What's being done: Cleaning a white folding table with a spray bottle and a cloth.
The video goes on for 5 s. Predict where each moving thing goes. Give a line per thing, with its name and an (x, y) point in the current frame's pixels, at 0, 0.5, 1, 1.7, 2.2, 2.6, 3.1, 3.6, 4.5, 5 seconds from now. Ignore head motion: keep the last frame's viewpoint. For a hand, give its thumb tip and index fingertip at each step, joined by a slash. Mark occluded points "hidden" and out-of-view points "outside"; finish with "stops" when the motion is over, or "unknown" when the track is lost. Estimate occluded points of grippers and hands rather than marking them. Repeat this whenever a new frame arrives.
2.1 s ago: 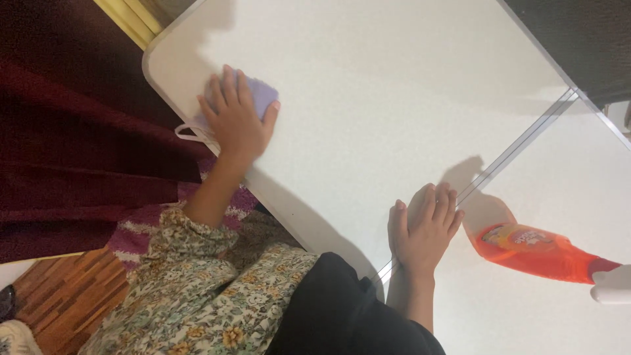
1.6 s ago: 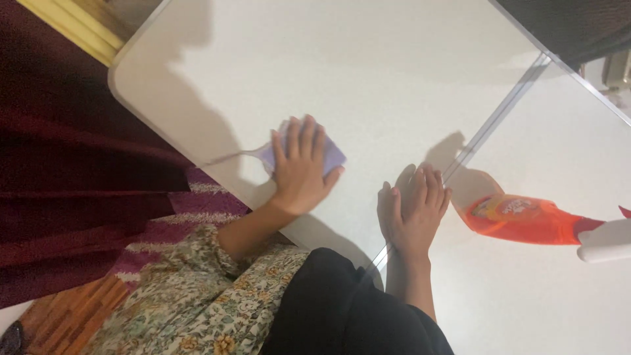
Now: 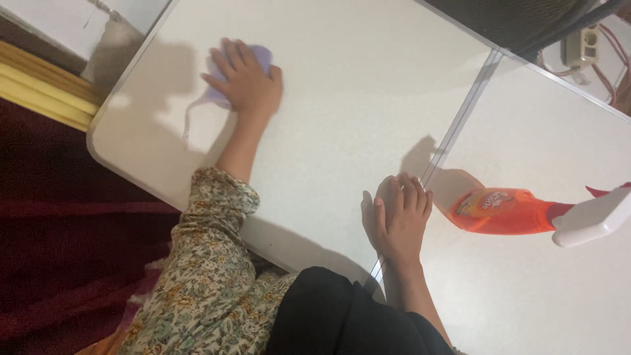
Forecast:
purple cleaning cloth: (241, 75) (347, 101) (362, 109) (257, 71) (316, 87) (381, 138) (395, 135) (308, 71) (356, 103) (414, 144)
left hand: (271, 69)/(235, 41) (378, 115)/(361, 75) (379, 133)/(386, 96) (282, 64)/(252, 41) (343, 91)/(325, 57) (402, 156)/(405, 120) (400, 166)/(422, 140) (328, 80)/(324, 44) (380, 114)/(372, 76) (425, 164)/(438, 132)
right hand: (378, 200)/(394, 178) (379, 198)/(397, 177) (381, 198)/(400, 177) (381, 197)/(399, 176) (382, 197)/(400, 175) (392, 195)/(417, 175) (398, 196)/(427, 176) (398, 194)/(426, 175) (399, 194)/(425, 174) (400, 201)/(424, 181)

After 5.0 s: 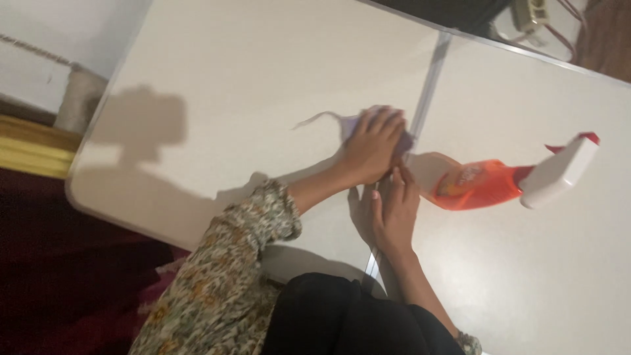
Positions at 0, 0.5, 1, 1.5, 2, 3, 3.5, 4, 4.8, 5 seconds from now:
purple cleaning cloth: (379, 134) (348, 60) (256, 17) (275, 56) (349, 107) (248, 82) (309, 101) (371, 134) (296, 81) (281, 78)
left hand: (393, 151)/(398, 117) (374, 76)/(365, 42) (286, 24)/outside (301, 52)/(270, 27) (375, 115)/(357, 82) (276, 75)/(241, 52) (334, 105)/(311, 74) (387, 157)/(392, 124) (320, 89)/(307, 55) (309, 79)/(287, 50)
right hand: (373, 193)/(392, 168) (380, 199)/(396, 177) (383, 201)/(400, 181) (378, 192)/(390, 172) (371, 189)/(386, 168) (376, 182)/(391, 162) (377, 180)/(392, 159) (383, 176)/(401, 156) stops

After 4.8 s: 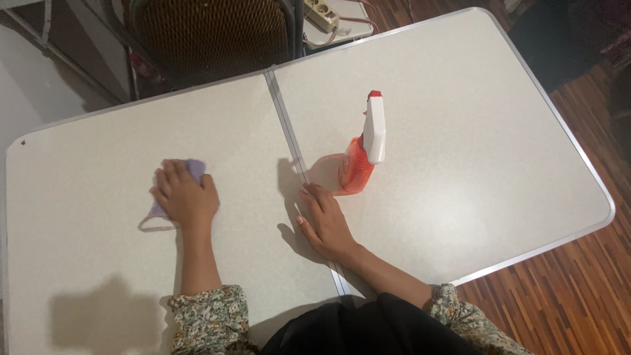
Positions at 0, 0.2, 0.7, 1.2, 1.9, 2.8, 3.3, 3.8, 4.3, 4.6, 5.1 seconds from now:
purple cleaning cloth: (180, 187) (165, 193) (210, 188) (256, 185) (270, 187) (161, 201) (235, 192) (276, 191) (184, 186) (173, 186) (278, 152)
left hand: (206, 179)/(175, 161) (191, 178)/(155, 168) (237, 178)/(201, 163) (281, 188)/(258, 162) (296, 196)/(284, 168) (187, 186)/(148, 179) (261, 187)/(231, 168) (300, 210)/(293, 174) (209, 169)/(175, 159) (196, 166)/(163, 162) (307, 155)/(291, 130)
right hand: (300, 220)/(301, 193) (300, 219)/(301, 193) (298, 221)/(301, 195) (299, 221)/(300, 195) (297, 221)/(299, 195) (298, 223)/(299, 198) (296, 223)/(298, 198) (300, 221)/(301, 197) (303, 222)/(303, 200) (325, 241)/(323, 226) (400, 183)/(403, 172)

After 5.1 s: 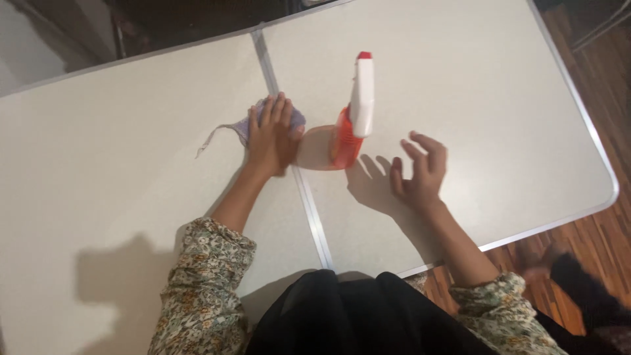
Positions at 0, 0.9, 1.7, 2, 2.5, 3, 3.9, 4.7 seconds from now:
purple cleaning cloth: (271, 121) (262, 68) (276, 118) (283, 158) (287, 229) (199, 273) (73, 333) (26, 229)
left hand: (301, 125)/(285, 99) (289, 64)/(262, 40) (303, 124)/(284, 94) (313, 168)/(296, 136) (320, 245)/(308, 208) (238, 266)/(204, 240) (86, 299)/(34, 325) (48, 196)/outside
right hand: (398, 159)/(403, 147) (393, 154)/(394, 141) (398, 154)/(398, 140) (395, 155)/(395, 141) (400, 162)/(399, 157) (368, 200)/(367, 198) (309, 235)/(300, 223) (302, 254)/(289, 238)

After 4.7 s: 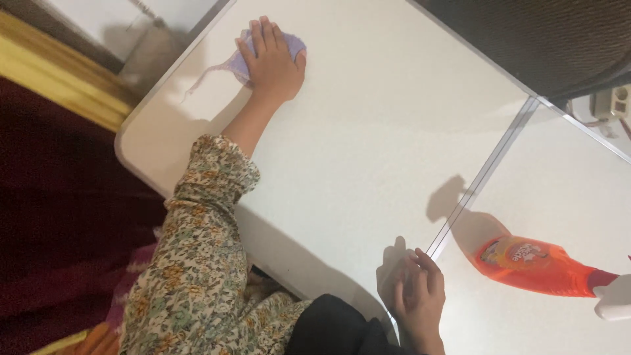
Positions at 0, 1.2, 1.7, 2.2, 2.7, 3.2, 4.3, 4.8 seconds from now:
purple cleaning cloth: (267, 55) (370, 33) (434, 81) (465, 131) (442, 180) (426, 212) stops
left hand: (302, 52)/(271, 23) (402, 38)/(392, 6) (460, 93)/(461, 61) (483, 154)/(493, 123) (450, 216)/(471, 185) (423, 246)/(455, 218) stops
right hand: (402, 278)/(409, 258) (392, 267)/(401, 252) (406, 266)/(414, 255) (411, 269)/(419, 257) (416, 267)/(424, 258) (421, 265)/(431, 257) stops

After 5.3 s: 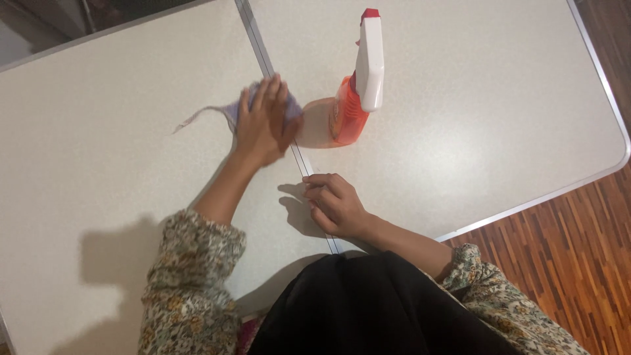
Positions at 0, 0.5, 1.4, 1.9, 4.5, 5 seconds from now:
purple cleaning cloth: (263, 108) (254, 55) (247, 37) (247, 63) hidden hidden
left hand: (301, 119)/(282, 82) (286, 53)/(263, 23) (278, 29)/(249, 4) (277, 58)/(253, 32) unknown
right hand: (313, 205)/(309, 198) (313, 200)/(308, 192) (312, 192)/(306, 182) (311, 193)/(306, 187) (329, 214)/(322, 207) (329, 212)/(320, 205)

